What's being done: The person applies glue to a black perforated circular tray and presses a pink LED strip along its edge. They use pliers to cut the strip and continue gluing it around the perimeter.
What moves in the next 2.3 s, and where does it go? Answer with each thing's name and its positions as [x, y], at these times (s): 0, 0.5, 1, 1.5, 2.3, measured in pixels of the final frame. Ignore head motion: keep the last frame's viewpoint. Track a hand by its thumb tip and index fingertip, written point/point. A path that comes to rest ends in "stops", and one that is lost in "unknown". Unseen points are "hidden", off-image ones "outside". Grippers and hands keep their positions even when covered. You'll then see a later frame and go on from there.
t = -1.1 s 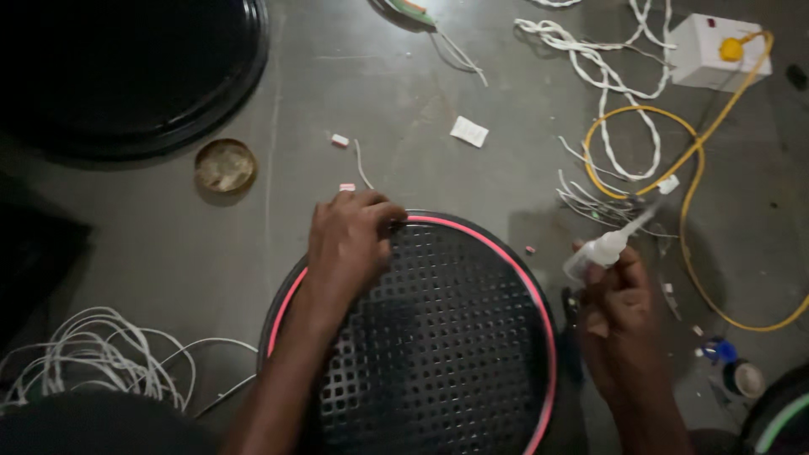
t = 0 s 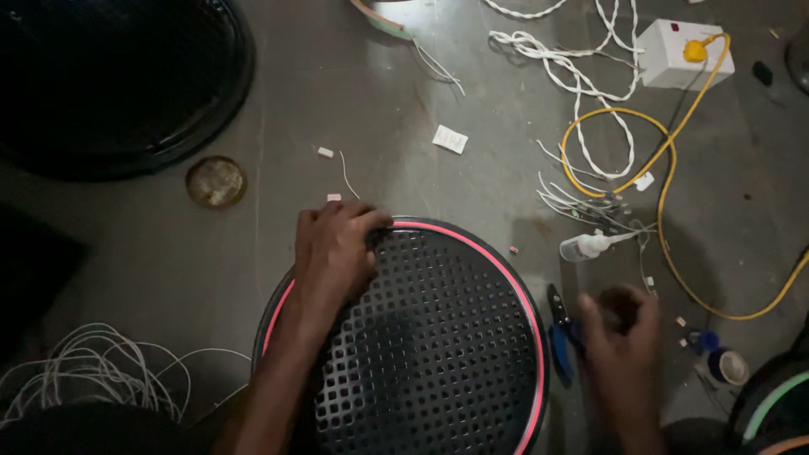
black perforated round tray with pink LED strip: [402, 348] [402, 348] [402, 348] [402, 343] [427, 338]
blue-handled pliers: [561, 332] [553, 307] [577, 307] hidden hidden
right hand: [584, 302]/[609, 289] [545, 322]/[544, 305] [559, 315]/[570, 314] [531, 301]/[541, 315] [556, 292]/[565, 306]

